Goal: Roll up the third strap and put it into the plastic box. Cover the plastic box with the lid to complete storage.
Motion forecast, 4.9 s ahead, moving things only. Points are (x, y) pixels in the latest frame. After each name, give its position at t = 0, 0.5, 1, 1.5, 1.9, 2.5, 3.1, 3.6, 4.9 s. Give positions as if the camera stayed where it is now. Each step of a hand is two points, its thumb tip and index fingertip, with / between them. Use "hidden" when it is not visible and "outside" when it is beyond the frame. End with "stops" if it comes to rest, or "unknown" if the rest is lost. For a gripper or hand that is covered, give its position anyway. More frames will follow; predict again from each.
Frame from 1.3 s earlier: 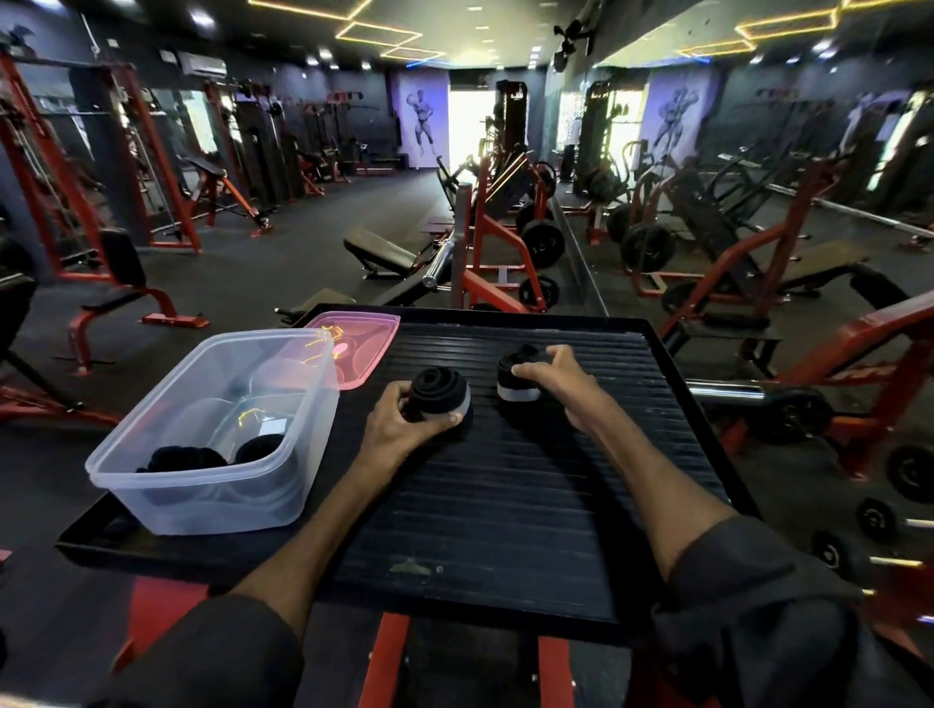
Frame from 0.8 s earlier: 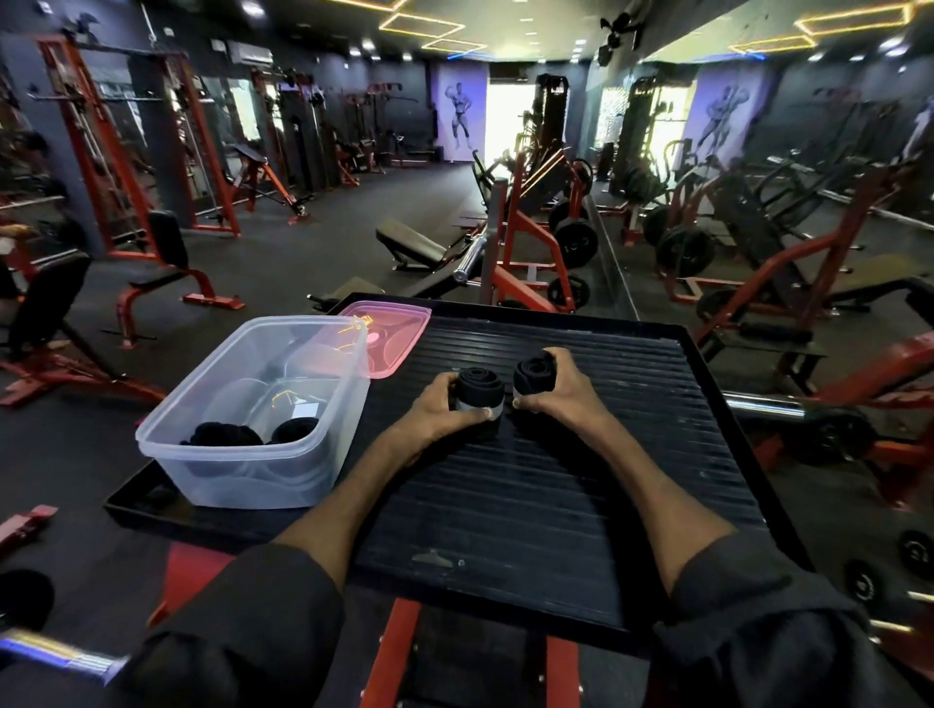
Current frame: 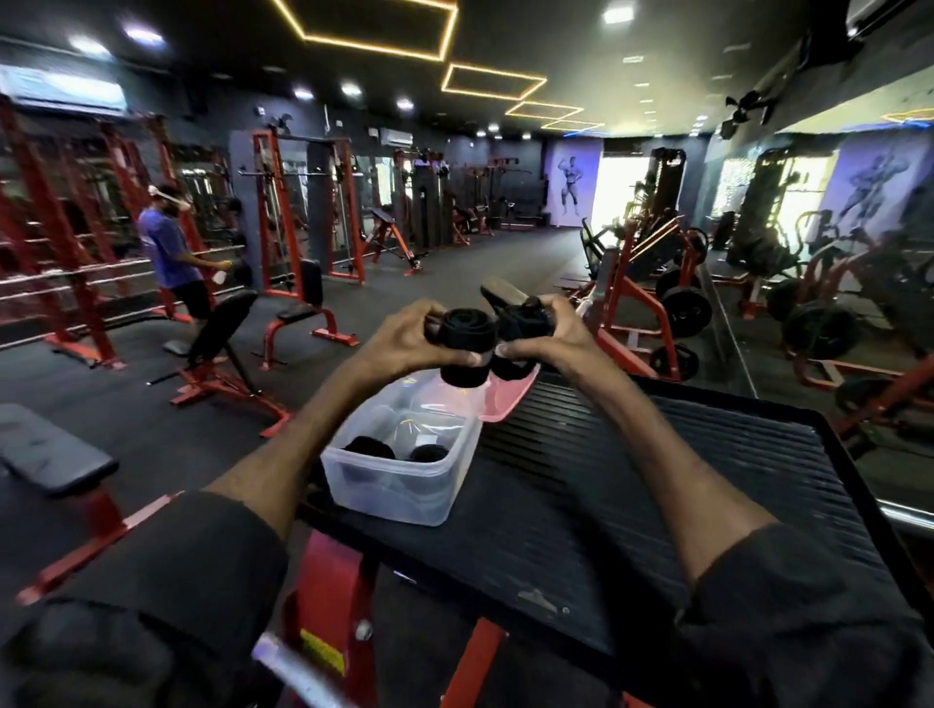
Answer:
rolled black strap with grey band: (466, 346) (346, 406) (354, 406) (384, 430) (384, 430) (595, 448) (614, 457) stops
rolled black strap with grey band: (520, 336) (387, 410) (380, 406) (421, 430) (421, 430) (659, 457) (678, 470) stops
clear plastic box: (407, 450) (407, 450) (407, 450) (407, 450) (431, 441) (616, 460) (621, 484) stops
pink plastic lid: (496, 391) (496, 391) (496, 391) (496, 391) (496, 391) (496, 391) (496, 391) (483, 385) (575, 293)
left hand: (474, 369)/(456, 342) (384, 421)/(370, 390) (396, 424)/(378, 402) (378, 383)/(379, 387) (401, 373)/(414, 386) (581, 395)/(590, 405) (451, 392)/(457, 386) (398, 401)/(404, 391) (531, 317)/(553, 320)
right hand: (494, 357)/(516, 315) (413, 439)/(422, 392) (419, 434)/(425, 395) (448, 386)/(460, 354) (471, 411)/(485, 388) (666, 431)/(672, 417) (488, 408)/(485, 385) (434, 413)/(443, 405) (609, 341)/(599, 287)

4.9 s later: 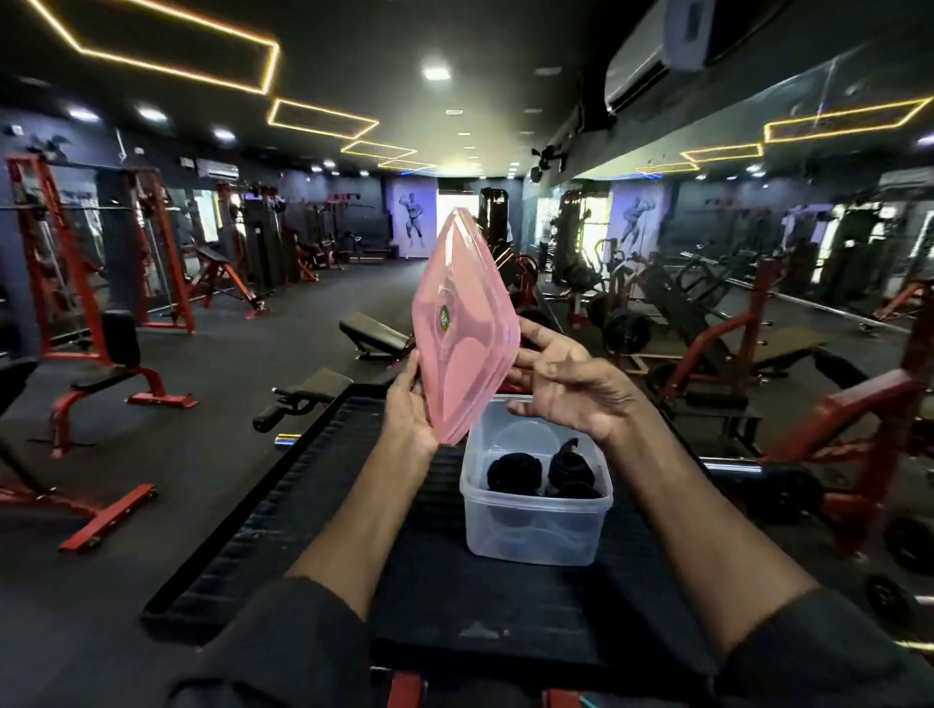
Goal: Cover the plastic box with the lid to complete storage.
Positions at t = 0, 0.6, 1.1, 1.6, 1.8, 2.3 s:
pink plastic lid: (461, 327) (533, 395) (536, 428) (536, 444) stops
left hand: (426, 355)/(447, 355) (478, 395)/(468, 370) (490, 415)/(493, 396) (498, 418)/(504, 410) (501, 419)/(495, 415) (525, 422)/(506, 398)
right hand: (514, 371)/(490, 322) (569, 389)/(582, 370) (567, 417)/(581, 409) (559, 435)/(577, 437) (558, 431)/(576, 429) (547, 416)/(568, 398)

